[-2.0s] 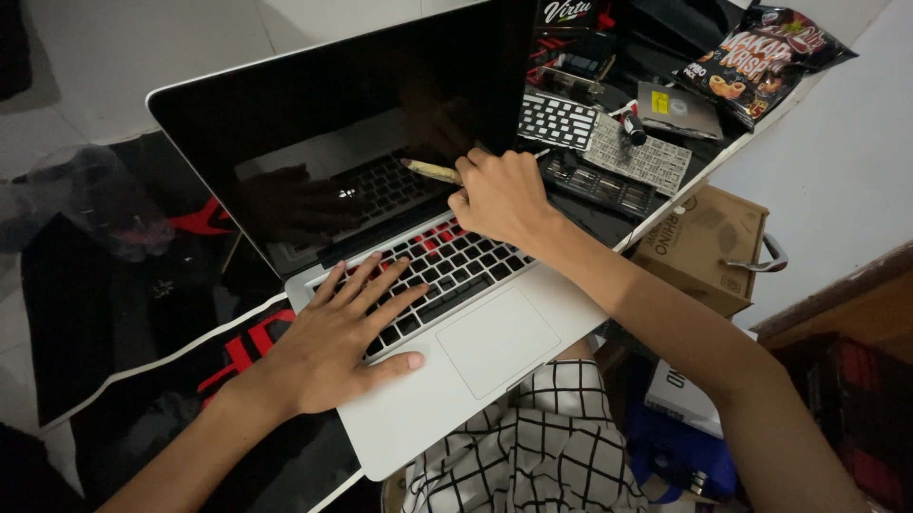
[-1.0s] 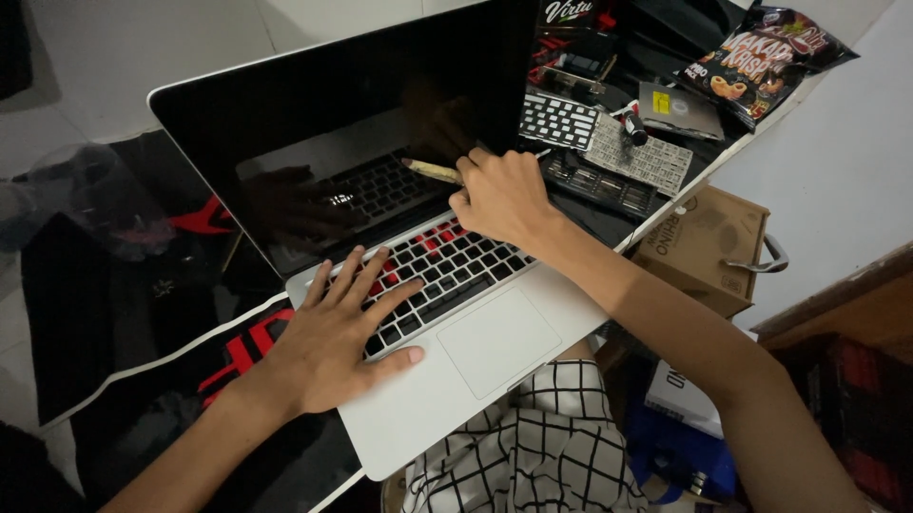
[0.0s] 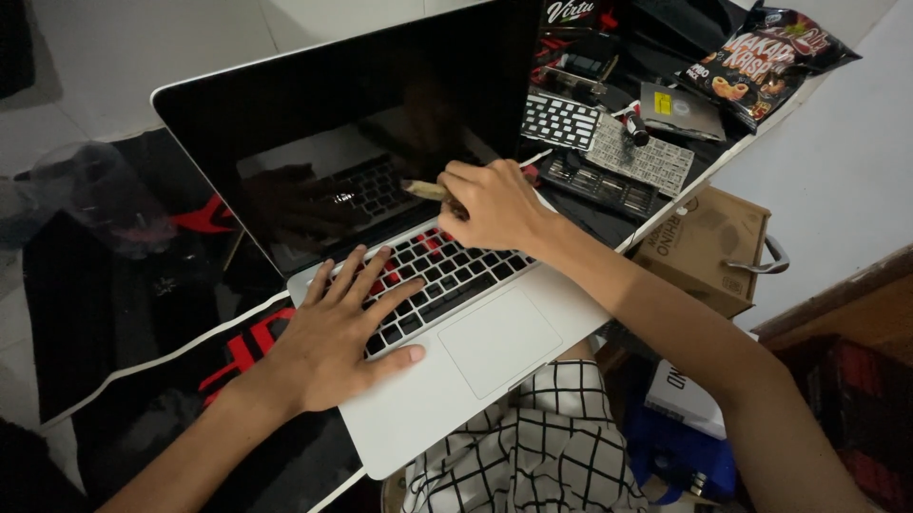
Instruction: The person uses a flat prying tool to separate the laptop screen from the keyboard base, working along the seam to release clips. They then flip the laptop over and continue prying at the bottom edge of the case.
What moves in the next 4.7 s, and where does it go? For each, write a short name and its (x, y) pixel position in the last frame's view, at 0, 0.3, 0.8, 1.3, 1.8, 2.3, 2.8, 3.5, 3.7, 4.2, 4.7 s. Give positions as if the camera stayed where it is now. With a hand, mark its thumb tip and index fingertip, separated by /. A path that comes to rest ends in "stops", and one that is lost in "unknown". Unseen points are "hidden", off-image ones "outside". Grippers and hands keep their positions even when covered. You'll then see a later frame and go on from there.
small wooden-handled brush: (437, 192) (440, 196) (438, 197) (437, 198) (442, 197) (445, 185) (448, 178) (513, 148) (521, 152) (489, 186) (357, 274)
left hand: (421, 350)/(422, 282) (422, 350)/(423, 281) (422, 350)/(423, 282) (422, 350)/(423, 282) (422, 350)/(423, 282) (422, 350)/(423, 280) (422, 350)/(423, 281) (420, 350)/(423, 281) (421, 349)/(424, 282) (449, 387)/(455, 299) (472, 472)/(519, 393)
right hand: (452, 201)/(458, 204) (438, 208)/(463, 217) (443, 206)/(448, 201) (441, 207)/(447, 202) (438, 203)/(450, 208) (455, 192)/(462, 190) (459, 189)/(468, 190) (496, 176)/(494, 169) (507, 175)/(507, 174) (474, 198)/(471, 192) (337, 275)/(329, 277)

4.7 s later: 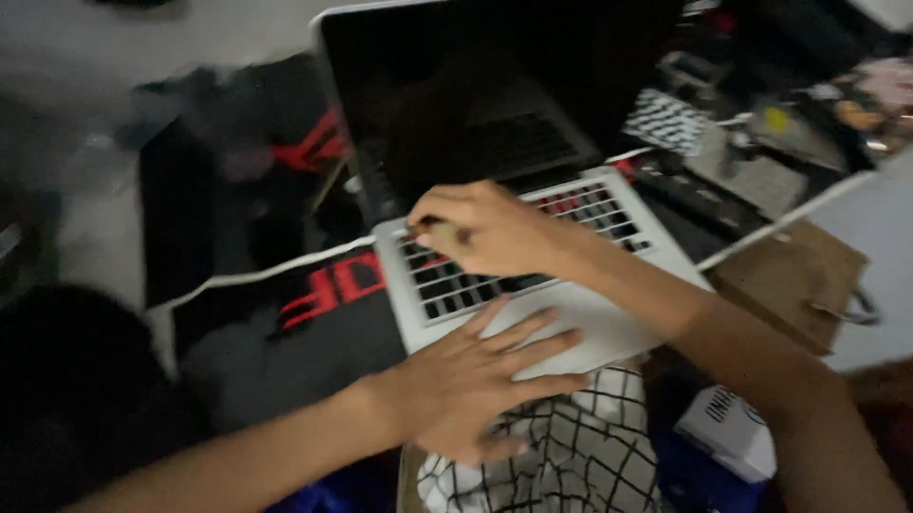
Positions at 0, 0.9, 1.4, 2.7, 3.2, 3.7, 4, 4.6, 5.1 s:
silver laptop: (511, 197) (484, 206) (484, 208) (482, 209) (480, 205) (484, 205) stops
small wooden-handled brush: (442, 235) (385, 223) (412, 184) (586, 397) (627, 336) (631, 352) (627, 373) (625, 378) (625, 381)
circuit board with black fan: (340, 192) (340, 192) (340, 192) hidden hidden (338, 191) (338, 191) (314, 175) (310, 166)
left hand: (525, 451)/(585, 383) (517, 445)/(575, 385) (517, 448)/(574, 384) (376, 174)/(352, 119) (337, 158)/(334, 118) (362, 221)/(345, 167) (361, 222)/(342, 159) (320, 210)/(298, 155) (313, 191)/(292, 145)
right hand: (423, 233)/(414, 234) (366, 243)/(355, 238) (395, 216)/(389, 212) (596, 363)/(568, 327) (645, 368)/(582, 265) (649, 311)/(580, 281) (645, 328)/(581, 298) (614, 342)/(577, 305) (625, 338)/(581, 313)

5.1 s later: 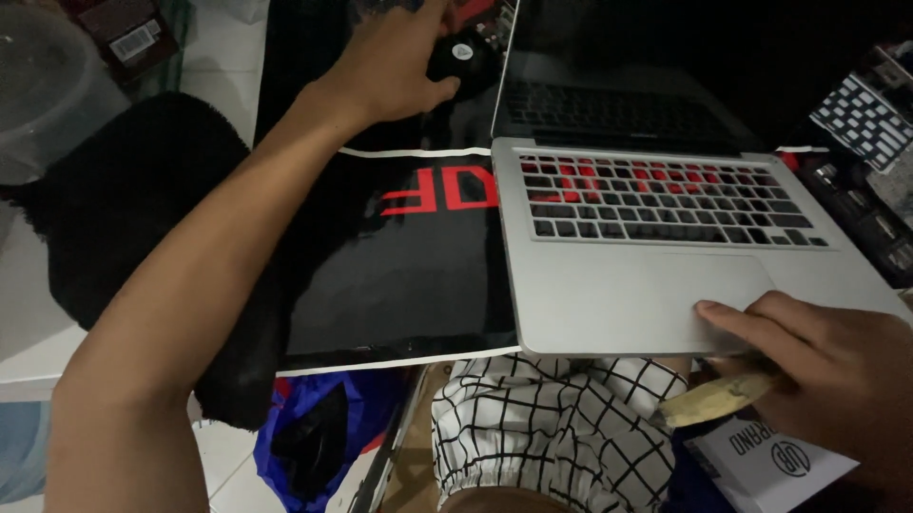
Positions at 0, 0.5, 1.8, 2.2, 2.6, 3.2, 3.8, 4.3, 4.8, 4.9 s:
silver laptop: (645, 162) (650, 159) (695, 133) (687, 102) (680, 90) (672, 193) (715, 188) (706, 167) stops
small wooden-handled brush: (728, 395) (756, 371) outside outside outside outside outside outside outside outside
circuit board with black fan: (464, 53) hidden (437, 52) stops
left hand: (456, 82)/(455, 21) (510, 14)/outside (613, 165)/(640, 131) (568, 121)/(588, 113) outside (600, 49)/(574, 87) outside/(578, 73) outside (582, 393)/(574, 380) (619, 509)/(650, 503)
right hand: (744, 351)/(707, 309) (798, 366)/(758, 263) outside outside/(903, 160) outside outside outside outside outside outside

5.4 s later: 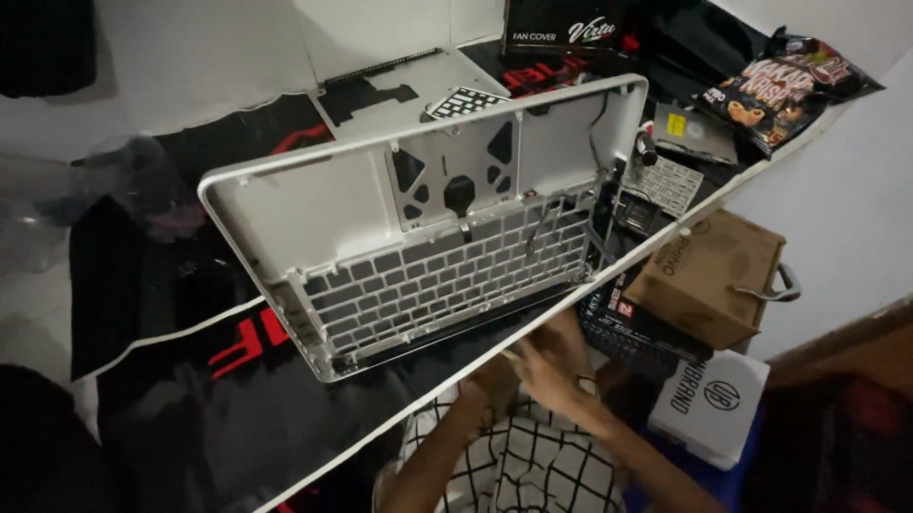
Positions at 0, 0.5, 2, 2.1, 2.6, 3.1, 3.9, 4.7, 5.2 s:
silver laptop: (445, 231) (445, 231) (445, 231) (445, 231) (444, 231) (431, 236) (439, 235) (457, 238) (465, 238)
small wooden-handled brush: hidden hidden (608, 339) (592, 340) (464, 362) (409, 389) (376, 417) (374, 405) (378, 400)
left hand: (508, 379)/(502, 385) (522, 376)/(521, 375) (534, 512)/(548, 458) outside (282, 348)/(265, 315) (299, 364)/(298, 362) (303, 382)/(290, 365) (302, 385)/(299, 368) (309, 381)/(296, 374)
right hand: (524, 368)/(509, 332) (505, 355)/(495, 326) (557, 330)/(568, 300) (539, 326)/(560, 302) (416, 369)/(420, 341) (360, 383)/(353, 380) (331, 399)/(333, 391) (330, 391)/(331, 379) (332, 389)/(338, 377)

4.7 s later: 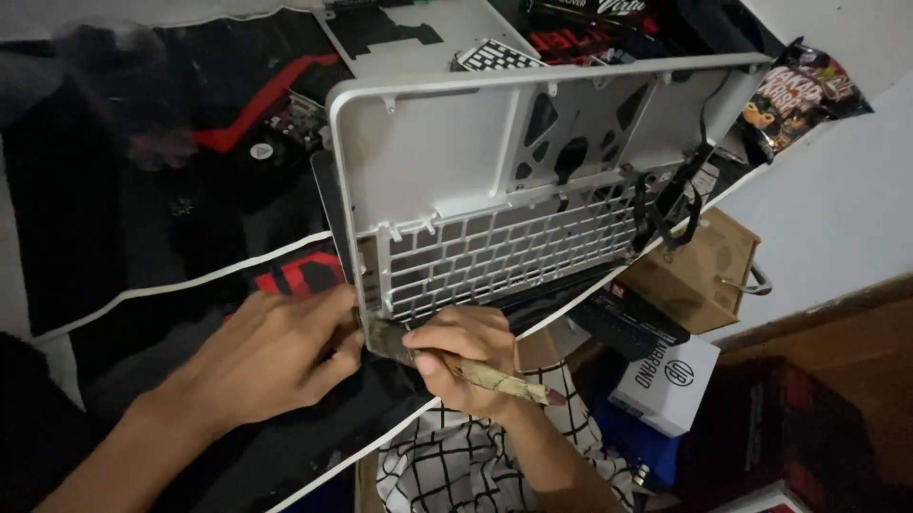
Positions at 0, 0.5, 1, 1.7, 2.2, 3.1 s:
silver laptop: (528, 197) (534, 198) (524, 200) (514, 198) (508, 192) (508, 193)
left hand: (355, 345)/(351, 326) (359, 341)/(344, 332) (346, 351)/(361, 328) (371, 337)/(366, 315) stops
right hand: (420, 353)/(405, 339) (425, 351)/(411, 338) (429, 360)/(410, 338) (433, 363)/(419, 339) (440, 372)/(422, 353) (432, 360)/(419, 350)

